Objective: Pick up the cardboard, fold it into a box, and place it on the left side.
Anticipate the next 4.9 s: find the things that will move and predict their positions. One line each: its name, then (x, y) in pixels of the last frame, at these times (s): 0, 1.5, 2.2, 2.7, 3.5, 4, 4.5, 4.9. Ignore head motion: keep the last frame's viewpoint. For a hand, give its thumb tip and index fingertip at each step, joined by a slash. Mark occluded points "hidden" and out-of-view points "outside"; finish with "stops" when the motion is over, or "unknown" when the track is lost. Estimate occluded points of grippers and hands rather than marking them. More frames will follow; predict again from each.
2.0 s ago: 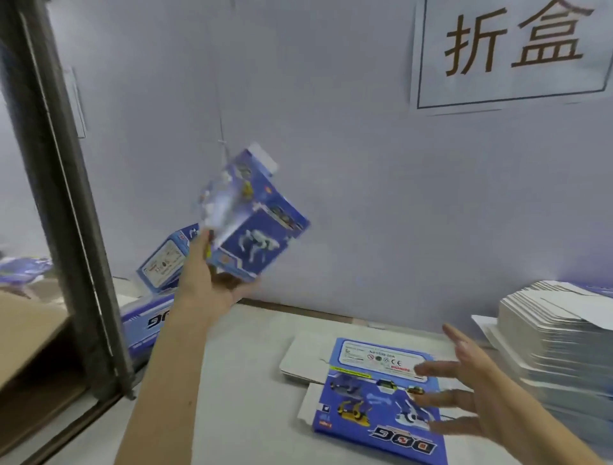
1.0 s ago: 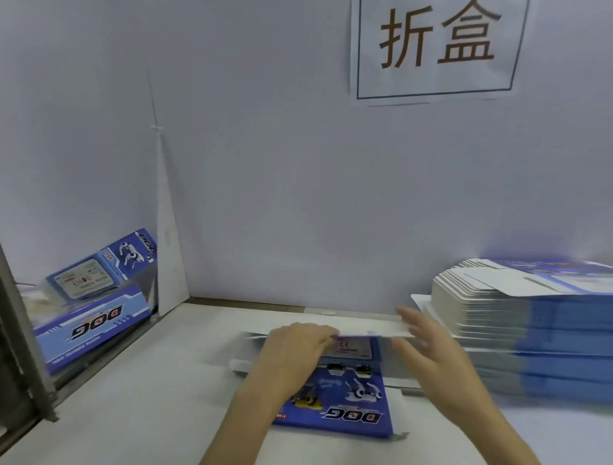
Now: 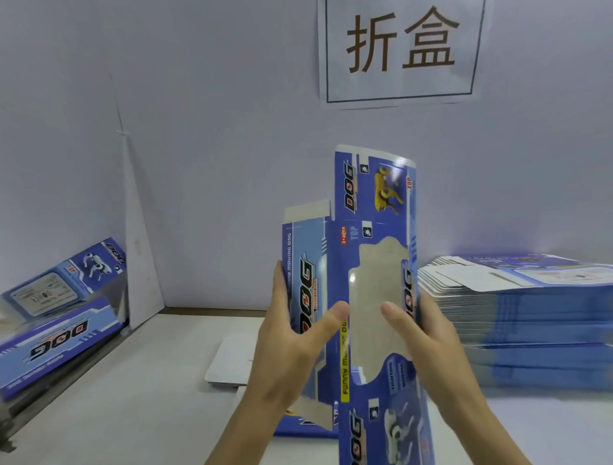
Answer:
blue robot dog toy box: (359, 312) (349, 310) (358, 312) (365, 280) (345, 291) (366, 313) (397, 333) (397, 339)
left hand: (354, 310)/(300, 248) (298, 292)/(297, 274) (305, 293)/(302, 280) (367, 324)/(340, 269) (334, 293)/(308, 238) (329, 262)/(321, 260) (336, 303)/(330, 251) (347, 301)/(335, 251)
right hand: (373, 303)/(381, 282) (395, 307)/(386, 303) (409, 308)/(392, 296) (378, 305)/(371, 288) (376, 287)/(361, 261) (407, 300)/(424, 208) (418, 311)/(436, 206) (426, 310)/(433, 209)

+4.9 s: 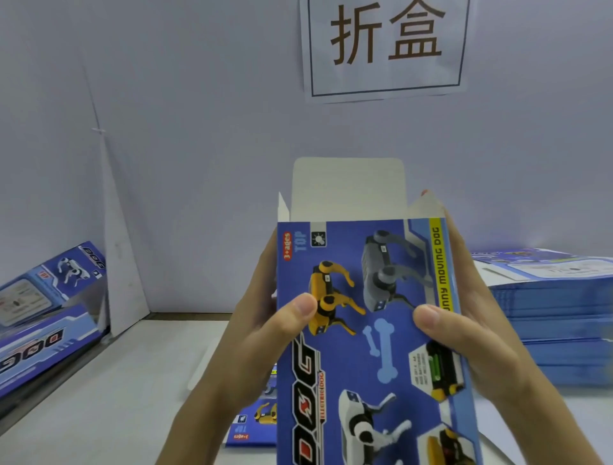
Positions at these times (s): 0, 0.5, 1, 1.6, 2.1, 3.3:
blue robot dog toy box: (372, 345) (342, 342) (312, 338) (343, 286) (364, 304) (343, 290)

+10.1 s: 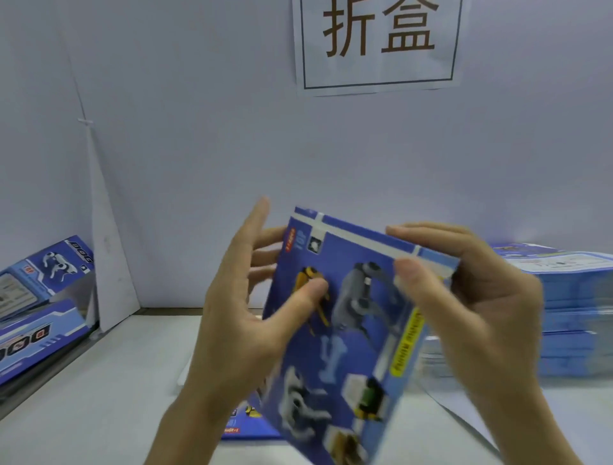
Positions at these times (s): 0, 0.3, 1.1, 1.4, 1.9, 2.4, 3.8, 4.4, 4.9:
blue robot dog toy box: (345, 331) (340, 355) (346, 368) (356, 367) (318, 312) (334, 277) (348, 309) (335, 306) (327, 294)
left hand: (327, 291)/(268, 187) (312, 296)/(296, 232) (286, 291)/(290, 260) (294, 290)/(297, 264) (216, 278)/(233, 286) (283, 272)/(276, 260) (295, 307)/(301, 301) (328, 328)/(300, 323) (338, 362)/(279, 242)
right hand: (398, 256)/(393, 234) (399, 264)/(378, 262) (393, 280)/(393, 283) (406, 276)/(399, 279) (386, 269)/(338, 272) (391, 269)/(380, 278) (422, 288)/(407, 298) (415, 296)/(404, 284) (417, 278)/(415, 267)

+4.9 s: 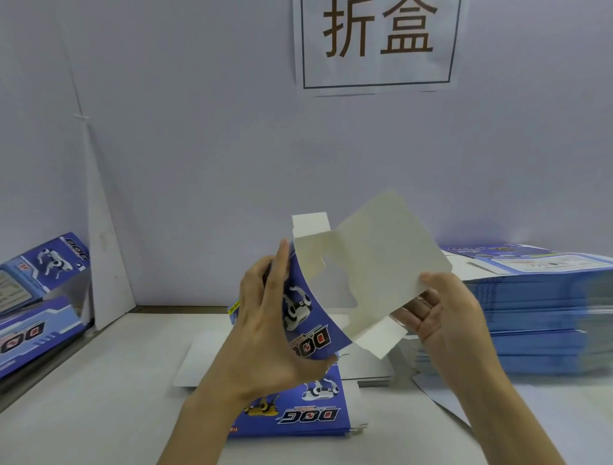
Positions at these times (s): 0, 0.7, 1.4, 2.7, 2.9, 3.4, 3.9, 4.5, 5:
blue robot dog toy box: (326, 292) (315, 291) (321, 305) (321, 301) (313, 287) (321, 283) (319, 280) (321, 280) (346, 270)
left hand: (336, 359)/(279, 240) (327, 354)/(277, 232) (331, 370)/(305, 242) (333, 371)/(316, 245) (349, 351)/(295, 229) (298, 270)/(279, 236) (290, 274)/(292, 273) (286, 271)/(295, 284) (301, 311)/(298, 262)
right hand: (414, 277)/(412, 266) (363, 295)/(351, 302) (421, 268)/(425, 244) (424, 257)/(410, 255) (432, 252)/(411, 241) (356, 315)/(348, 256) (354, 290)/(353, 258) (361, 296)/(356, 251) (354, 301)/(353, 271)

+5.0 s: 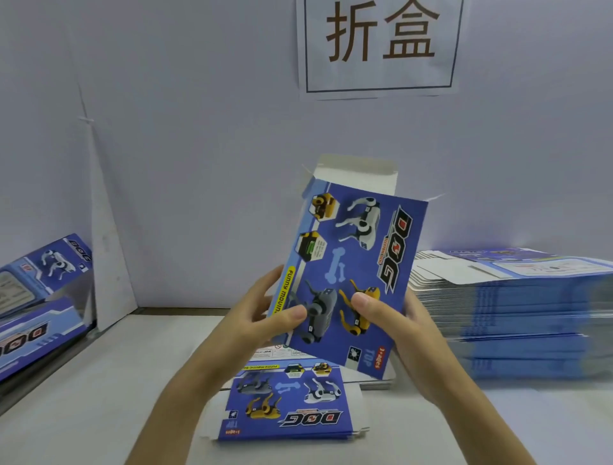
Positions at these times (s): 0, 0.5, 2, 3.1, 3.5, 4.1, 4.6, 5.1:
blue robot dog toy box: (350, 273) (326, 280) hidden hidden hidden hidden hidden hidden
blue robot dog toy box: (289, 382) (289, 382) (284, 372) (326, 282) (331, 293) (345, 276) (283, 245) (327, 283)
left hand: (305, 313)/(301, 265) (293, 283)/(297, 291) (292, 429)/(302, 371) (273, 276)/(247, 226) (328, 305)/(262, 241) (318, 298)/(250, 227) (342, 312)/(319, 263) (317, 315)/(250, 241)
right hand: (357, 304)/(356, 274) (329, 314)/(341, 266) (307, 384)/(299, 364) (367, 287)/(368, 268) (350, 288)/(361, 261) (375, 286)/(387, 259) (299, 334)/(289, 299) (391, 279)/(391, 257)

